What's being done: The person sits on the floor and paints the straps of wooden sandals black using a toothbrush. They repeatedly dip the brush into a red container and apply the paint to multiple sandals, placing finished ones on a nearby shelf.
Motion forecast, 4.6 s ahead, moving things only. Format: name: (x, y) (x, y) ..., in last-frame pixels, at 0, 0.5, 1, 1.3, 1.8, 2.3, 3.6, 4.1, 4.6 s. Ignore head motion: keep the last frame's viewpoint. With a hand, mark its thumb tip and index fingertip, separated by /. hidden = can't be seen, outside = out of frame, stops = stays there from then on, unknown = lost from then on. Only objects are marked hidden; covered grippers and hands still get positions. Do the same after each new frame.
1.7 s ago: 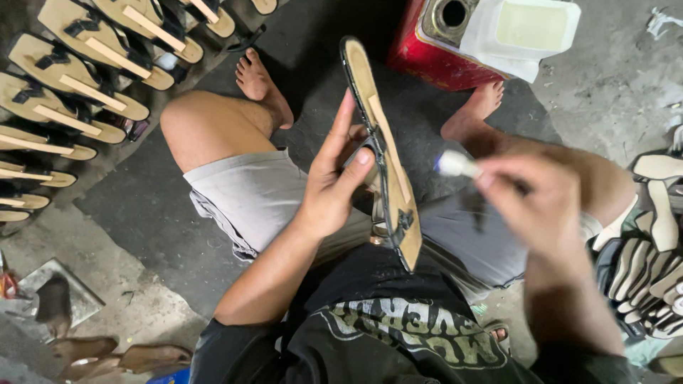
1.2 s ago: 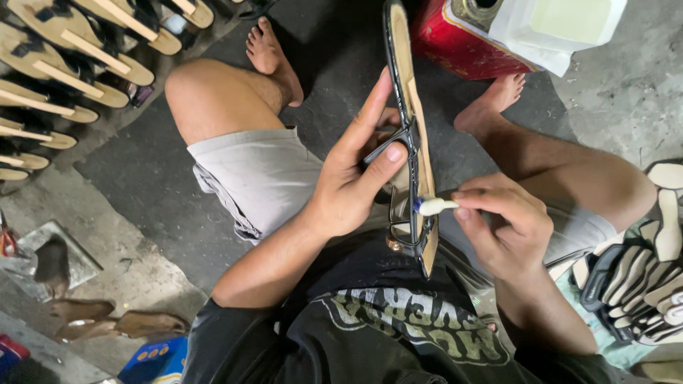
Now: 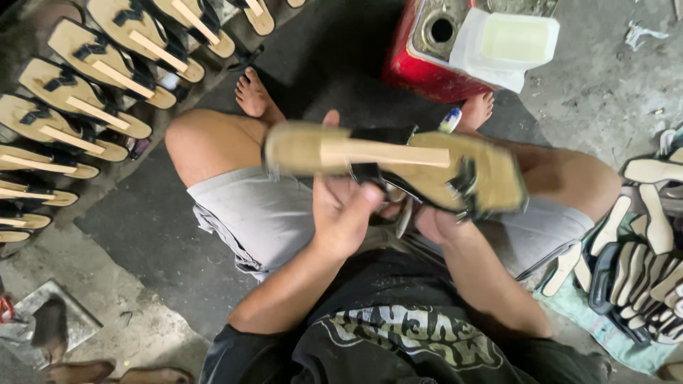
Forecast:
white and blue toothbrush: (446, 128) (465, 138) (436, 86) (436, 94) (468, 107) (466, 114) (450, 176) (529, 52) (542, 82)
black-strapped sandal with tan sole: (395, 165) (442, 147) (383, 134) (61, 124) hidden hidden hidden hidden hidden
black-strapped sandal with tan sole: hidden hidden hidden outside outside outside (379, 160) (394, 176) (383, 162)
left hand: (374, 189)/(334, 124) (418, 237)/(397, 170) (325, 194)/(246, 116) (130, 182)/(12, 186) outside outside (367, 148)/(361, 104) (392, 209)/(362, 142) (393, 200)/(348, 138)
right hand: (449, 169)/(421, 150) (476, 137)/(456, 114) (418, 125)/(412, 56) (409, 114)/(424, 94) (437, 117)/(433, 109) (439, 115)/(447, 105) (404, 227)/(437, 193) (535, 68)/(542, 52) (556, 86)/(551, 75)

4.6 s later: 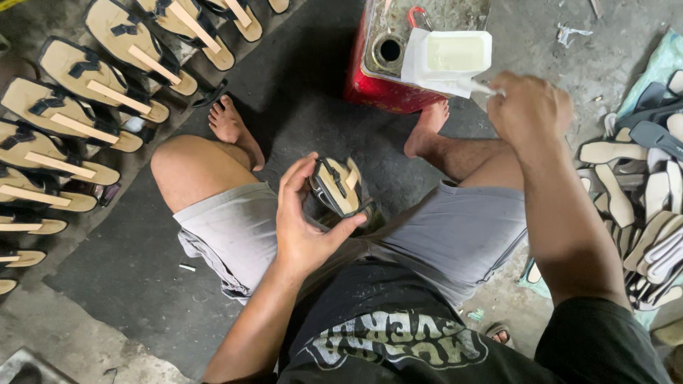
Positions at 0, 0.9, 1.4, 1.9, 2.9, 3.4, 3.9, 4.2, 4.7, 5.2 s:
white and blue toothbrush: (486, 90) (394, 209) (392, 218) (393, 234) (403, 223) (407, 230) (422, 191) (414, 186) (404, 222) (412, 240)
black-strapped sandal with tan sole: (339, 188) (325, 177) (342, 204) (331, 233) (324, 245) (320, 253) (355, 252) (367, 249) (329, 245) (308, 240)
left hand: (363, 217)/(311, 164) (367, 225)/(350, 218) (374, 241)/(348, 215) (382, 267)/(337, 199) (378, 275)/(351, 185) (369, 276)/(354, 184) (359, 306)/(361, 195) (374, 301)/(371, 202) (369, 291)/(360, 187) (370, 289)/(356, 184)
right hand: (497, 92)/(493, 83) (398, 213)/(400, 201) (394, 226)/(398, 216) (395, 235)/(399, 224) (405, 221)/(412, 211) (413, 225)/(415, 217) (423, 195)/(429, 187) (414, 189)/(420, 182) (407, 219)/(412, 210) (415, 235)/(416, 228)

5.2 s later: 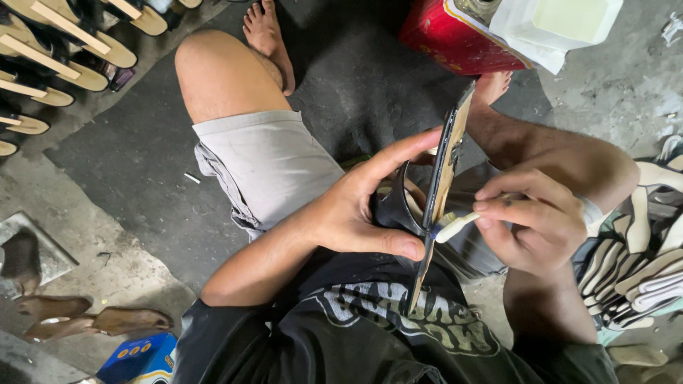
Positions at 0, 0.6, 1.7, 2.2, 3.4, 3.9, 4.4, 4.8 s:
white and blue toothbrush: (472, 217) (468, 133) (545, 93) (456, 185) (471, 202) (470, 202) (515, 262) (569, 136)
black-strapped sandal with tan sole: (438, 197) (413, 208) (399, 157) (418, 168) (405, 149) (402, 146) (426, 135) (449, 131)
left hand: (418, 258)/(432, 138) (382, 238)/(412, 132) (382, 169)/(360, 86) (410, 193)/(382, 91) (413, 186)/(356, 90) (409, 177)/(351, 83) (401, 144)/(361, 71) (430, 158)/(426, 95)
right hand: (475, 211)/(482, 204) (474, 147)/(480, 139) (551, 107)/(550, 96) (462, 186)/(467, 177) (478, 202)/(484, 194) (476, 201)/(486, 194) (470, 206)/(500, 202) (538, 144)/(548, 146)

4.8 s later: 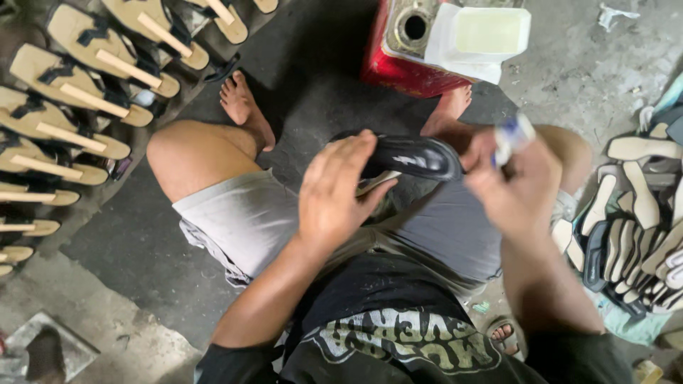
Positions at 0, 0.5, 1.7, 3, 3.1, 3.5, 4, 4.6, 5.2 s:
white and blue toothbrush: (509, 142) (512, 39) (405, 220) (437, 157) (432, 152) (424, 183) (414, 205) (404, 154) (499, 28)
black-strapped sandal with tan sole: (400, 157) (363, 172) (367, 168) (381, 227) (382, 228) (375, 222) (369, 216) (365, 212) (365, 192)
left hand: (391, 184)/(367, 132) (372, 185)/(337, 148) (362, 186)/(354, 185) (370, 233)/(372, 165) (370, 233)/(372, 166) (365, 221)/(364, 152) (359, 211)/(358, 139) (340, 193)/(344, 137) (343, 172)/(349, 163)
right hand: (483, 154)/(495, 153) (521, 49)/(514, 41) (408, 219)/(411, 212) (439, 159)/(444, 150) (439, 155)/(443, 148) (432, 175)/(434, 173) (424, 193)/(426, 191) (421, 165)/(418, 160) (513, 41)/(507, 32)

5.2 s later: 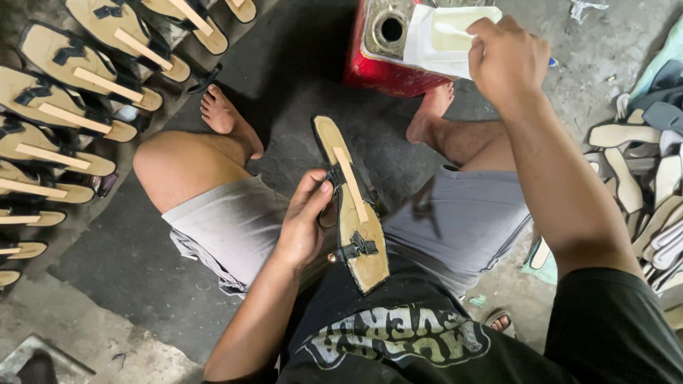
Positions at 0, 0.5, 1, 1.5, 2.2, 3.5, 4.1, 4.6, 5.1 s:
white and blue toothbrush: (470, 35) (451, 128) (402, 195) (406, 234) (416, 266) (450, 99) (431, 104) (432, 114) (428, 108)
black-strapped sandal with tan sole: (352, 203) (352, 200) (363, 208) (352, 194) (345, 187) (389, 159) outside outside outside
left hand: (330, 185)/(335, 176) (329, 189)/(334, 182) (347, 202)/(350, 193) (339, 199)/(338, 187) (327, 191)/(330, 182) (347, 236)/(322, 204) (55, 197)/outside unknown
right hand: (484, 46)/(478, 39) (460, 135)/(455, 123) (410, 198)/(409, 189) (410, 231)/(409, 226) (423, 256)/(418, 249) (463, 117)/(429, 103) (396, 114)/(403, 106) (403, 126)/(418, 115) (399, 121)/(412, 116)

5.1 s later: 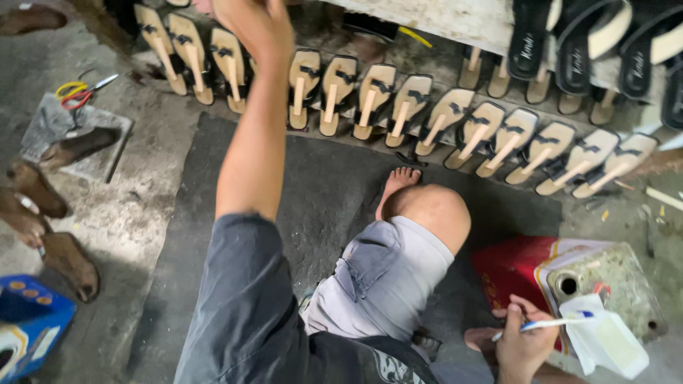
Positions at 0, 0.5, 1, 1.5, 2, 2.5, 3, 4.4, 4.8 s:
white and blue toothbrush: (544, 324) (541, 318) (578, 316) (504, 352) (614, 325) (596, 357) (520, 344) (529, 351) (539, 352)
black-strapped sandal with tan sole: (530, 35) (520, 32) (563, 272) (494, 284) (498, 295) (507, 282) (514, 286) (536, 332) (538, 343)
right hand: (514, 304)/(528, 314) (514, 298)/(531, 309) (531, 328)/(538, 302) (455, 348)/(489, 350) (617, 343)/(620, 335) (597, 370)/(601, 363) (517, 352)/(530, 346) (528, 354)/(542, 355) (537, 359)/(550, 360)

